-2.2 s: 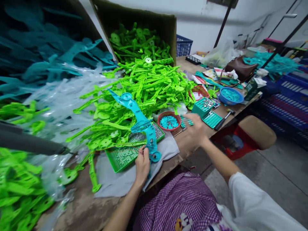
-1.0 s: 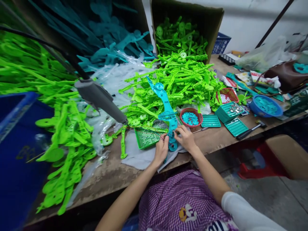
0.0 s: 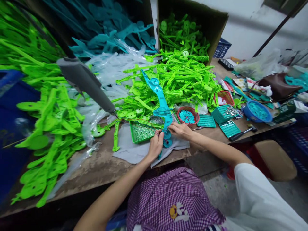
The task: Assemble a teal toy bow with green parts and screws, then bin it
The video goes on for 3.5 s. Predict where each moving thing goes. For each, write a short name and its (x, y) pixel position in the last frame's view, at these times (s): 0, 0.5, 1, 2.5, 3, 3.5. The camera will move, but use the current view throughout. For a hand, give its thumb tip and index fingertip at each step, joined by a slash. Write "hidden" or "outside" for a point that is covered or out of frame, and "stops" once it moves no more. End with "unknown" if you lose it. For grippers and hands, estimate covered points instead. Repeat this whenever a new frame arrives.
teal toy bow body: (164, 111) (164, 111) (164, 110) (174, 145) (173, 142) (173, 142)
thin wire with LED lights: hidden hidden (94, 124) (98, 170) (136, 197) (153, 145)
left hand: (162, 132)/(164, 132) (162, 132)/(164, 132) (162, 132)/(163, 132) (136, 160)/(138, 154) (158, 177)/(164, 176) (166, 168)/(165, 164)
right hand: (170, 129)/(168, 129) (169, 128)/(168, 128) (172, 136)/(166, 129) (188, 137)/(180, 137) (152, 181)/(149, 175) (151, 146)/(150, 152)

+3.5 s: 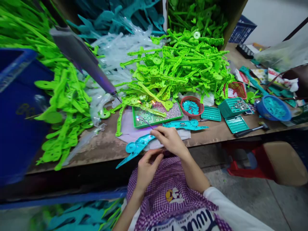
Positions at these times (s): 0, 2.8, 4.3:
teal toy bow body: (169, 126) (169, 126) (159, 133)
thin wire with LED lights: (152, 132) (177, 151) (159, 138)
right hand: (147, 131)/(146, 136) (186, 142)/(185, 142) (150, 127)/(153, 128)

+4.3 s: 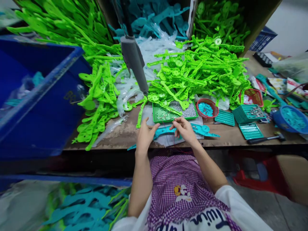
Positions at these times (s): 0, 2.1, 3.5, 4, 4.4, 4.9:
teal toy bow body: (174, 130) (181, 128) stops
thin wire with LED lights: (174, 135) (206, 143) (193, 130) (190, 132) (189, 131) (187, 131)
left hand: (158, 124)/(149, 118) (174, 132)/(176, 132) (173, 131)/(169, 133) (174, 130)/(172, 133) (174, 130)/(172, 133) (178, 133)/(177, 133)
right hand: (172, 122)/(173, 124) (262, 126)/(269, 121) (191, 131)/(190, 134) (189, 132)/(189, 137) (190, 131)/(191, 137) (187, 132)/(188, 134)

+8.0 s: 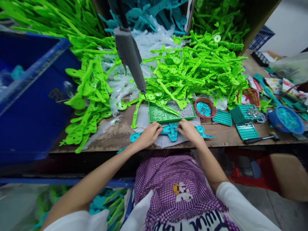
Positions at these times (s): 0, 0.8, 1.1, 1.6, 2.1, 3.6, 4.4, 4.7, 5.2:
teal toy bow body: (172, 132) (171, 131) (172, 131) (172, 131) (172, 131) (175, 127) (179, 126) stops
left hand: (162, 128)/(161, 132) (156, 129)/(156, 131) (156, 129)/(157, 131) (154, 126)/(154, 131) (126, 128)/(125, 133) (114, 115)/(116, 121) (95, 94)/(95, 92) (99, 83)/(96, 77) (95, 81)/(95, 80)
right hand: (178, 128)/(177, 129) (176, 138)/(174, 132) (180, 134)/(175, 130) (181, 135)/(174, 132) (183, 135)/(177, 125) (170, 114)/(172, 109) (179, 131)/(175, 125) (170, 134)/(165, 131) (172, 136)/(167, 134)

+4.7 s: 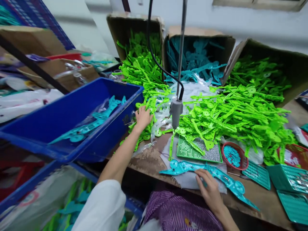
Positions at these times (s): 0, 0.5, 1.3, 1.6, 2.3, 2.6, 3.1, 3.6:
green plastic bow limb: hidden (144, 114) (183, 161) (264, 141) hidden hidden hidden hidden
green plastic bow limb: hidden hidden hidden (137, 122) (141, 139) (156, 144) (170, 143) (262, 110)
left hand: (152, 114)/(151, 109) (150, 113)/(150, 111) (162, 153)/(168, 149) (135, 126)/(131, 120) (134, 145)/(137, 142) (145, 156)/(145, 158) (169, 175)/(172, 171) (147, 115)/(146, 113)
right hand: (196, 176)/(192, 171) (197, 178)/(193, 174) (193, 169)/(189, 164) (272, 154)/(272, 150) (221, 143)/(222, 137) (154, 149)/(155, 148) (172, 161)/(171, 156) (253, 122)/(255, 119)

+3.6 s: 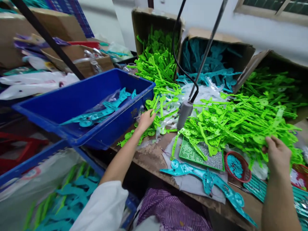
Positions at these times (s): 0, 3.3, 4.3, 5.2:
teal toy bow body: (208, 180) (208, 180) (218, 177) (213, 178)
left hand: (156, 112)/(155, 109) (170, 94)/(172, 89) (152, 125)/(144, 120) (145, 160)/(143, 150)

